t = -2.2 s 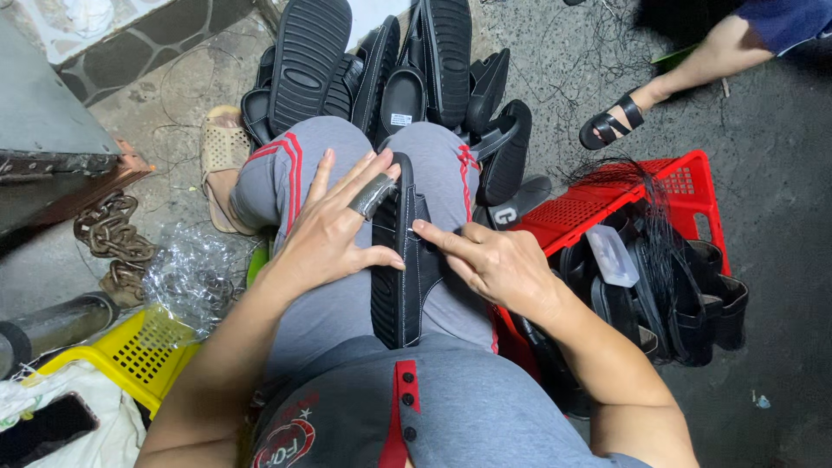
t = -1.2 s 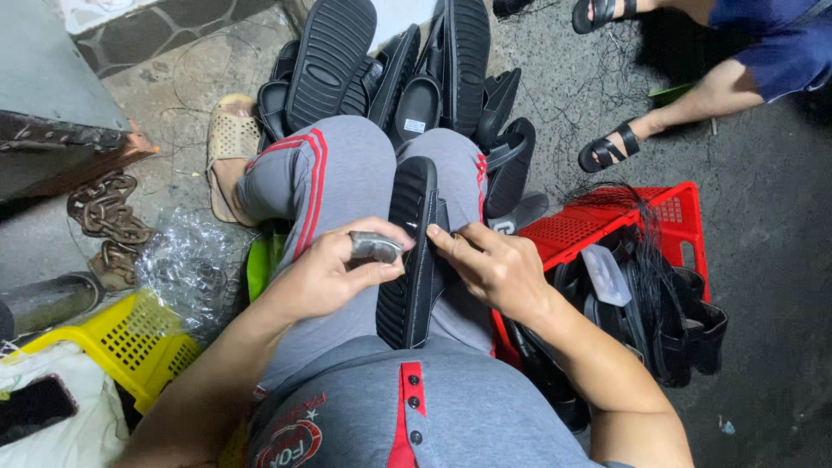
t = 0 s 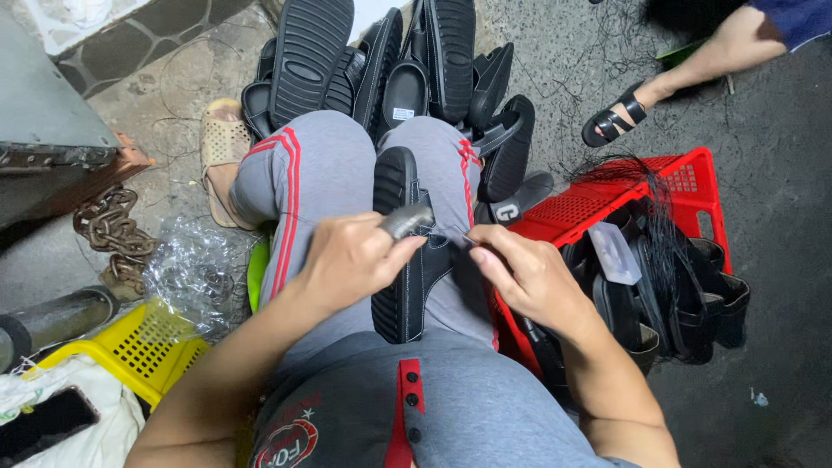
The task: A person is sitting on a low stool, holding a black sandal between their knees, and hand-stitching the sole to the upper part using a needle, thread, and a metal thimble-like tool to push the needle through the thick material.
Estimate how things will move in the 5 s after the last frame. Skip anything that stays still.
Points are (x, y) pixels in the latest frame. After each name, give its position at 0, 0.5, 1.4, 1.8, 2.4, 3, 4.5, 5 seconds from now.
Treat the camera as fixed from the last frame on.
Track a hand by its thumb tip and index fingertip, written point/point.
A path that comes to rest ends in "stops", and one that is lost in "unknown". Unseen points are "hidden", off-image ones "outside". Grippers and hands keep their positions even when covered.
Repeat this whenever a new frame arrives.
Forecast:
black sandal with ribbed sole: (403, 254) (403, 254) (403, 254) (403, 254) (392, 251) (399, 248) (391, 245) (385, 253)
wooden-handled stitching awl: (458, 238) (444, 247) (449, 271) (492, 266) (481, 240) (467, 234) (439, 215) (436, 222)
thin dark thread: (430, 237) (421, 238) (428, 238) (416, 241) (418, 205) (416, 189) hidden (377, 237)
left hand: (420, 237)/(388, 252) (405, 267)/(374, 273) (390, 269)/(367, 283) (371, 242)/(375, 245) (398, 137)/(413, 150) (427, 24)/(444, 54) (411, 241)/(399, 146) (372, 245)/(387, 224)
right hand: (475, 256)/(461, 237) (450, 266)/(445, 251) (459, 281)/(447, 277) (452, 267)/(458, 233) (439, 244)/(438, 246) (433, 243)/(436, 248) (433, 230)/(411, 213) (431, 237)/(412, 220)

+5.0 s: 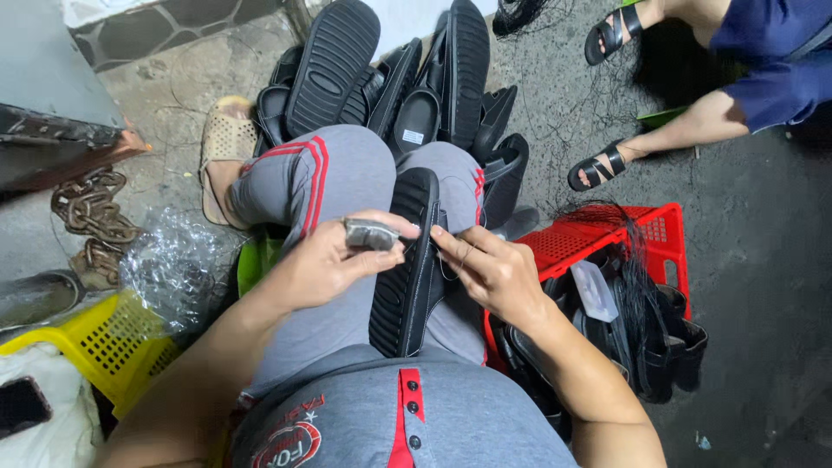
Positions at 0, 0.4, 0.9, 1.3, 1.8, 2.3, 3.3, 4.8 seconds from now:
black sandal with ribbed sole: (406, 264) (408, 258) (424, 268) (424, 268) (424, 268) (424, 268) (418, 252) (410, 261)
wooden-handled stitching awl: (455, 241) (461, 240) (504, 232) (533, 226) (458, 249) (602, 252) (474, 228) (458, 229)
thin dark thread: (404, 248) (412, 239) (410, 214) (330, 219) (429, 238) (437, 250) (417, 187) (413, 231)
left hand: (399, 255)/(415, 237) (407, 241)/(405, 242) (386, 197)/(355, 213) (444, 244)/(416, 251) (410, 276)/(377, 281) (381, 251)/(337, 260) (417, 27)/(414, 64) (405, 243)/(382, 231)
right hand: (448, 254)/(433, 236) (454, 253)/(434, 234) (490, 291)/(478, 232) (532, 243)/(535, 237) (470, 263)/(466, 249) (608, 218)/(595, 214) (450, 238)/(450, 222) (452, 245)/(439, 228)

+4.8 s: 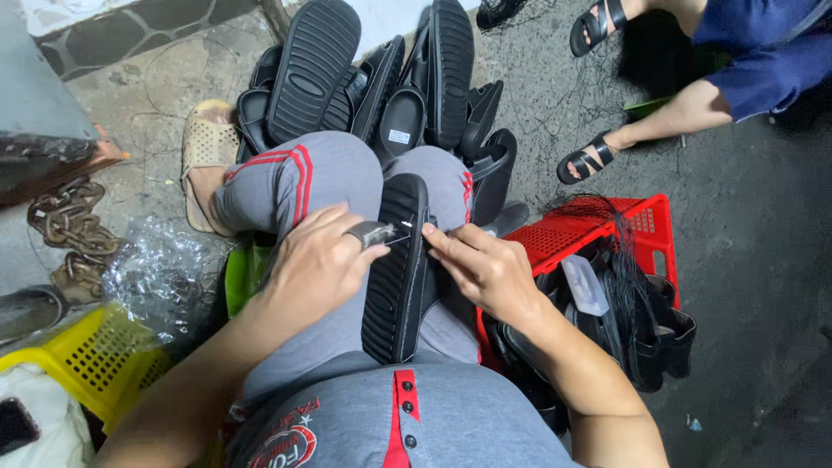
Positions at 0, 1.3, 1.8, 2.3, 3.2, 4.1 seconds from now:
wooden-handled stitching awl: (445, 235) (461, 257) (449, 262) (454, 250) (449, 237) hidden
thin dark thread: (399, 239) (435, 242) (433, 246) (434, 244) (398, 219) hidden
left hand: (392, 252)/(368, 240) (366, 212)/(388, 196) (385, 241)/(364, 253) (410, 196)/(421, 202) (364, 159)/(362, 124) (421, 249)/(417, 172)
right hand: (439, 252)/(426, 236) (470, 271)/(452, 252) (463, 271)/(447, 264) (444, 258)/(447, 231) (452, 258)/(435, 226) (455, 240)/(430, 225)

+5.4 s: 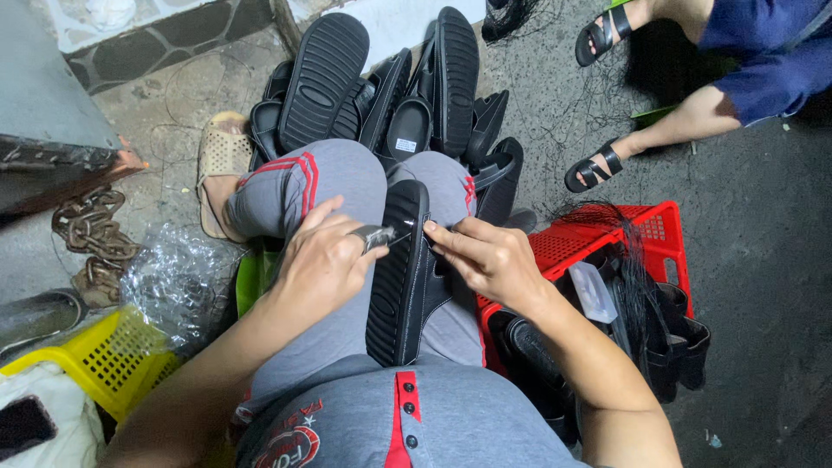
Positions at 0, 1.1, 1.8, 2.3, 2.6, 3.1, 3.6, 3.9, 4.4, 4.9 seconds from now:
wooden-handled stitching awl: (449, 230) (462, 262) (449, 246) (542, 228) (472, 251) (467, 218) hidden hidden hidden (446, 216)
thin dark thread: (400, 238) (409, 209) (437, 248) (404, 235) (438, 237) (405, 190) hidden hidden hidden (403, 228)
left hand: (391, 255)/(372, 247) (392, 199)/(357, 216) (411, 269)/(376, 274) (374, 255)/(341, 281) (394, 185)/(403, 205) (400, 36)/(400, 66) (413, 247)/(418, 183) (419, 256)/(421, 186) (431, 247)/(426, 177) (389, 238)/(367, 239)
right hand: (439, 248)/(426, 234) (476, 274)/(456, 253) (466, 259)/(451, 243) (523, 234)/(525, 203) (451, 254)/(450, 254) (443, 225)/(444, 217) (465, 247)/(436, 221) (466, 247)/(435, 222) (462, 230)/(436, 222) (445, 235)/(432, 224)

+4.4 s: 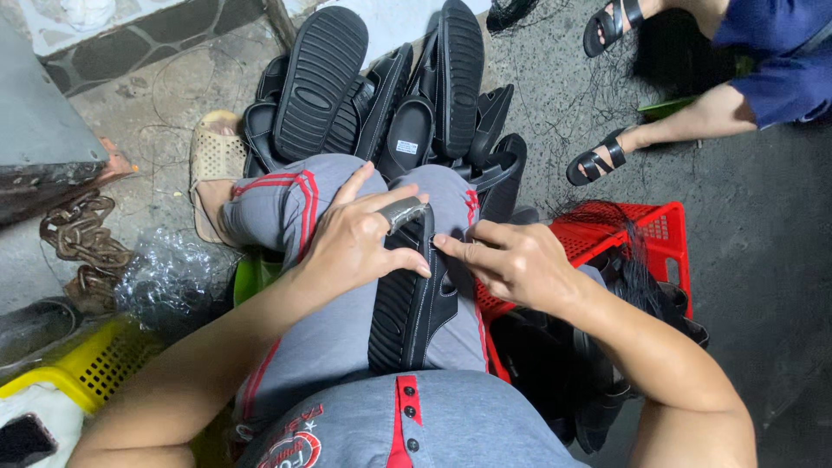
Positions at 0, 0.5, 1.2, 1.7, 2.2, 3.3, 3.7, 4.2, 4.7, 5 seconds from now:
black sandal with ribbed sole: (406, 289) (407, 295) (409, 298) (419, 301) (419, 301) (416, 303) (414, 304) (421, 297) stops
wooden-handled stitching awl: hidden (453, 244) (456, 247) (480, 282) (478, 274) (466, 286) (492, 292) (474, 251) (475, 241) (487, 231)
thin dark thread: hidden (408, 255) (414, 257) (433, 250) (457, 253) (405, 254) (431, 256) (412, 218) (414, 242) hidden
left hand: (437, 273)/(432, 199) (394, 267)/(371, 266) (407, 263)/(402, 262) (423, 234)/(380, 256) (435, 263)/(391, 286) (383, 274)/(374, 295) (400, 173)/(407, 205) (391, 52)/(397, 86) (422, 286)/(426, 206) (432, 284)/(430, 206)
right hand: (470, 257)/(442, 248) (452, 264)/(439, 252) (467, 265)/(441, 250) (496, 292)/(471, 277) (481, 284)/(470, 269) (431, 294)/(445, 286) (455, 295)/(454, 288) (449, 268)/(448, 230) (479, 259)/(444, 240) (489, 252)/(443, 239)

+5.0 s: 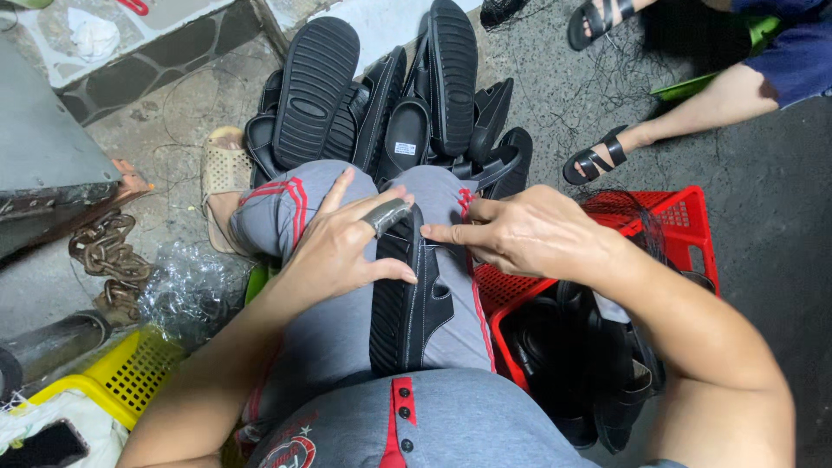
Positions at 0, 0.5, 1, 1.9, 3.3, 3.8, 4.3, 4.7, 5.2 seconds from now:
wooden-handled stitching awl: (468, 225) (460, 224) (435, 226) (440, 229) (505, 251) (464, 251) (458, 229) (474, 239) (460, 250)
thin dark thread: hidden hidden hidden (399, 251) (433, 255) (433, 254) (414, 210) (358, 218) hidden
left hand: (419, 280)/(412, 203) (424, 278)/(411, 204) (414, 266)/(397, 213) (395, 264)/(391, 266) (404, 268)/(358, 292) (373, 258)/(391, 245) (432, 23)/(436, 49) (307, 116)/(288, 102) (411, 280)/(408, 203)
right hand: (471, 245)/(424, 235) (465, 242)/(425, 237) (440, 243)/(419, 239) (446, 245)/(422, 237) (508, 245)/(487, 241) (449, 253)/(441, 243) (427, 238)/(433, 242) (468, 263)/(460, 211) (460, 268)/(427, 245)

